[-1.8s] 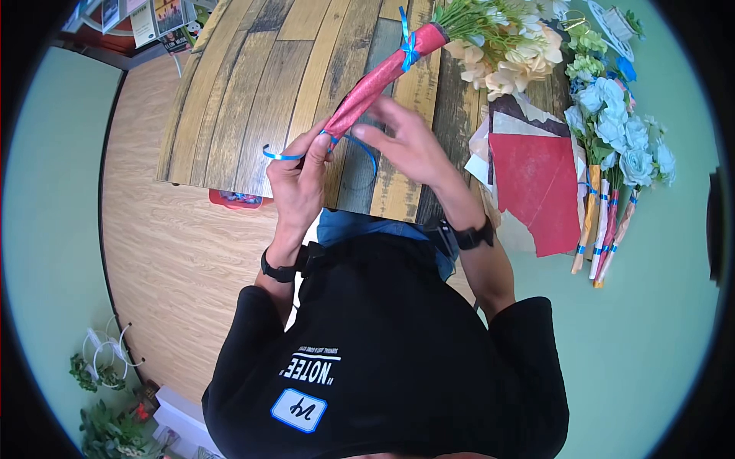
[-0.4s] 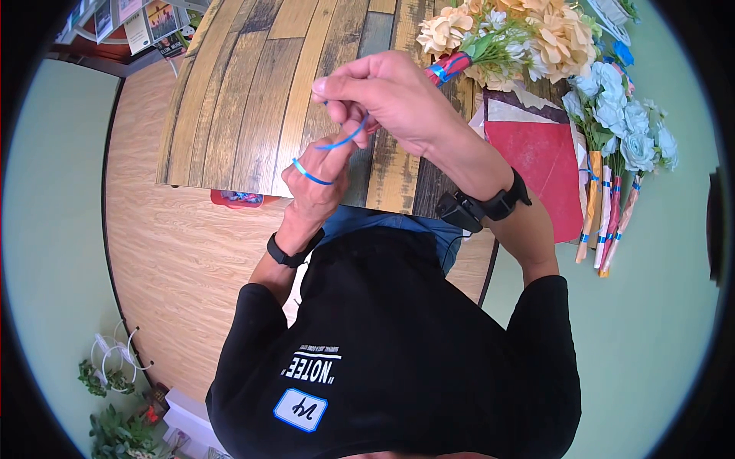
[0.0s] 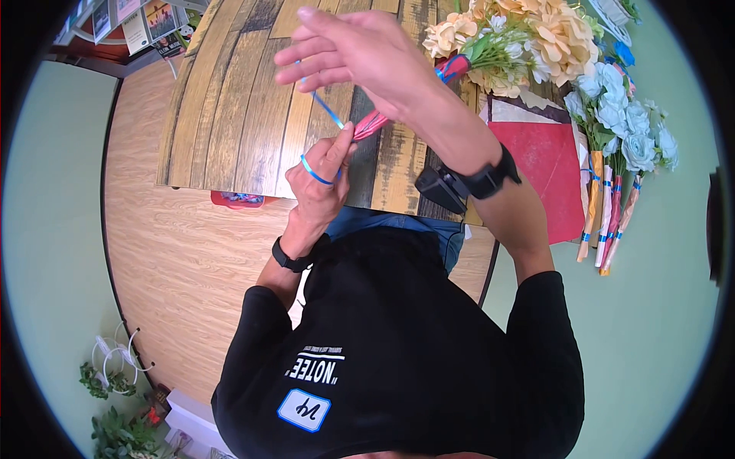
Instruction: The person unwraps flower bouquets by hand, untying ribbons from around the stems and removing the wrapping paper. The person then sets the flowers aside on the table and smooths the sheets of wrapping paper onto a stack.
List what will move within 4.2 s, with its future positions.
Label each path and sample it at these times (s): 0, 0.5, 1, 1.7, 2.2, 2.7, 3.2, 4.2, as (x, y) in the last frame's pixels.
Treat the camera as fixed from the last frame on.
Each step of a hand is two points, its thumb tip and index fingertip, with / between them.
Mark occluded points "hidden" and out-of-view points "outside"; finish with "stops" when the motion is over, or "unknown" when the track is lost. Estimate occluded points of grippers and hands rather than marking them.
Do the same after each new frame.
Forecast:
peach and white bouquet in red paper: (448, 70) (371, 25) (364, 16) (429, 67) (434, 72) (388, 39) (387, 29) (448, 64)
blue ribbon: (339, 123) (311, 125) (308, 128) (329, 176) (330, 192) (326, 132) (334, 133) (345, 166)
left hand: (352, 148)/(356, 125) (302, 128)/(304, 110) (295, 127)/(301, 108) (332, 147)/(335, 131) (338, 156)/(346, 135) (320, 131)/(321, 116) (320, 128)/(333, 130) (365, 139)/(358, 122)
right hand: (299, 11)/(287, 44) (363, 118)/(366, 89) (334, 141)/(324, 143) (333, 118)/(331, 144) (293, 95)/(297, 121) (390, 127)/(392, 96) (358, 144)/(354, 157) (372, 117)/(369, 139)

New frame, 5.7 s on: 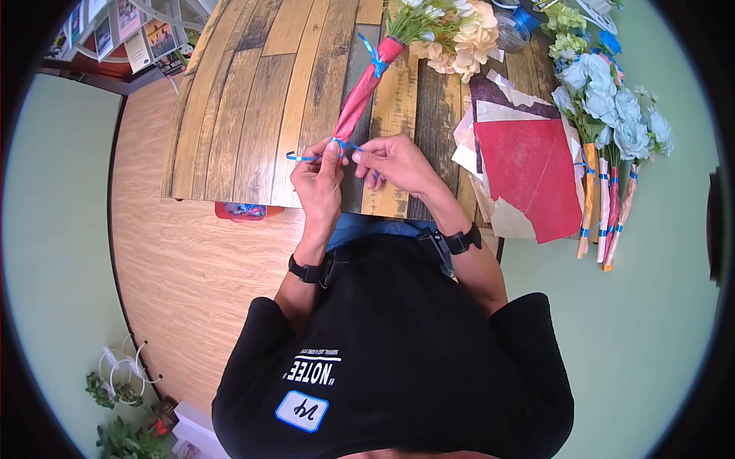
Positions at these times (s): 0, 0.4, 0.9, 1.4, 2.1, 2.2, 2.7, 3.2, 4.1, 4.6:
peach and white bouquet in red paper: (378, 67) (371, 71) (387, 84) (384, 92) stops
blue ribbon: (340, 142) (346, 146) (360, 163) (381, 165) (377, 147) (384, 151) stops
left hand: (334, 143)/(337, 139) (339, 146)/(343, 144) (377, 160)/(374, 155) (376, 155)/(381, 145) (380, 153)/(385, 129) (386, 156)/(393, 131) (382, 152)/(393, 111) (370, 158)/(381, 153) (378, 166)/(377, 157) (378, 162)/(378, 157)
right hand: (356, 156)/(355, 162) (375, 161)/(372, 164) (383, 145)/(373, 156) (392, 149)/(384, 158) (380, 171)/(379, 158) (379, 168)/(380, 156) (381, 165)/(383, 162) (379, 168)/(381, 163) (386, 156)/(381, 155) (385, 153)/(382, 155)

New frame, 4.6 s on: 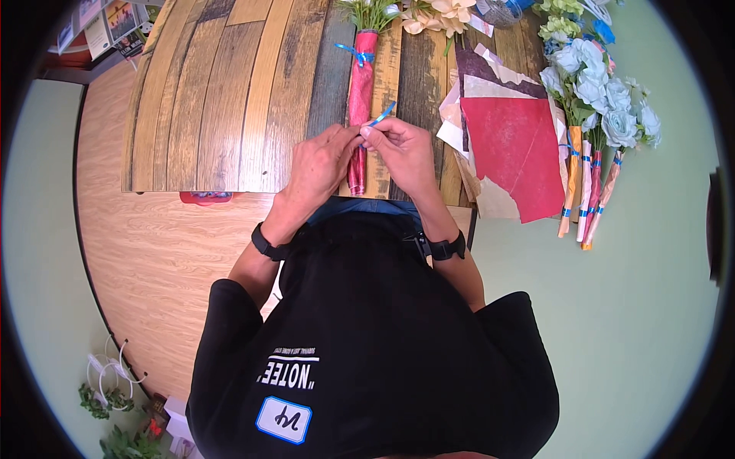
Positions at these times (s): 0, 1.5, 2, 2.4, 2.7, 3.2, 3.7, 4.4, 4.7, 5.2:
blue ribbon: (369, 125) (361, 140) stops
right hand: (367, 129)/(363, 131) (368, 143)/(368, 136) (366, 151)/(366, 139) (351, 150)/(364, 138) (353, 147)/(366, 137) (358, 144)/(367, 137) (370, 143)/(372, 135) (365, 146)/(372, 131) (369, 147)/(370, 134) (355, 157)/(367, 141)

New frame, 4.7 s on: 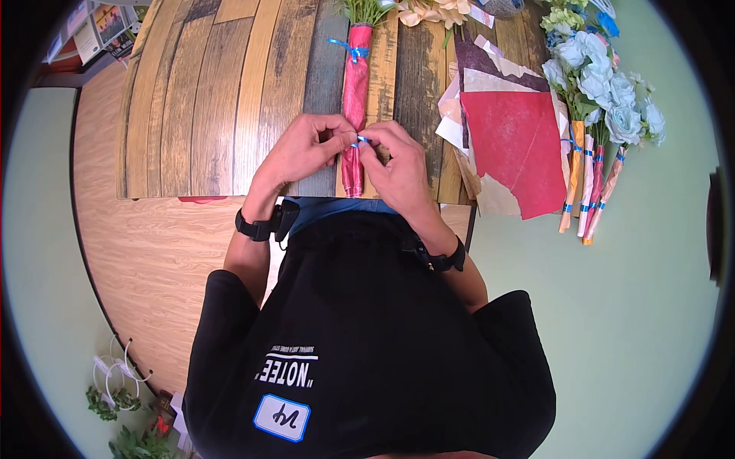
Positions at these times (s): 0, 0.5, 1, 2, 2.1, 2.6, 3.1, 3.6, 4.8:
right hand: (365, 148)/(366, 134) (351, 158)/(363, 142) (349, 151)/(365, 142) (370, 151)/(379, 130) (365, 149)/(372, 131) (364, 151)/(366, 140) (348, 153)/(364, 143) (348, 149)/(365, 141) (362, 149)/(365, 135)

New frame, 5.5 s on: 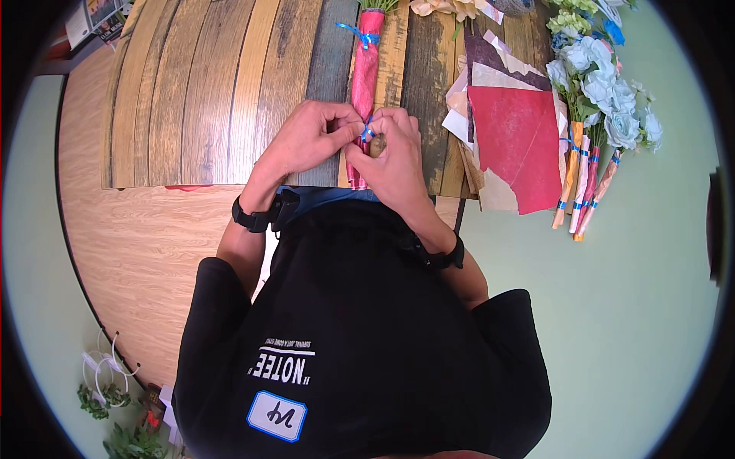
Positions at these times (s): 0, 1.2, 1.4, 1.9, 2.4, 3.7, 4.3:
left hand: (358, 129)/(356, 129) (357, 127)/(355, 129) (359, 126)/(355, 129) (349, 131)/(345, 135) (340, 123)/(334, 123) (342, 126)/(341, 121) (365, 124)/(370, 122)
right hand: (354, 146)/(371, 133) (378, 138)/(380, 127) (379, 137)/(384, 136) (395, 141)/(397, 149) (402, 143)/(405, 150) (398, 115)/(381, 126) (383, 131)/(376, 131)

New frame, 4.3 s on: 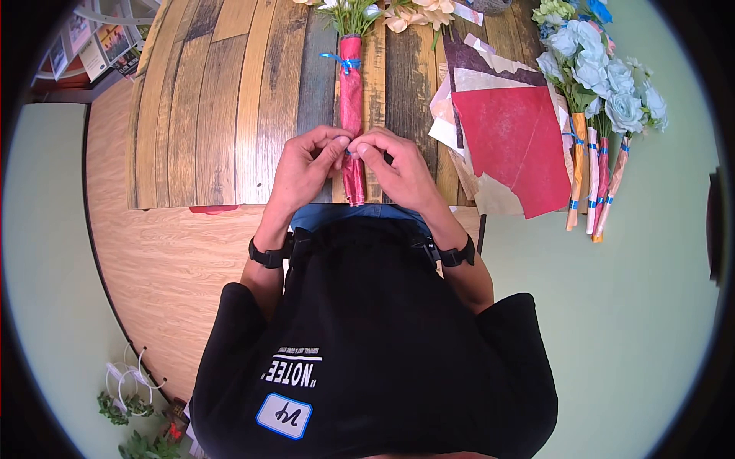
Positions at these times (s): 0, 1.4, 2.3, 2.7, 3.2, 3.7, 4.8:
left hand: (346, 142)/(353, 139) (328, 129)/(337, 132) (325, 126)/(333, 129) (323, 125)/(331, 128) (324, 129)/(319, 110) (338, 145)/(337, 113) (350, 136)/(359, 110)

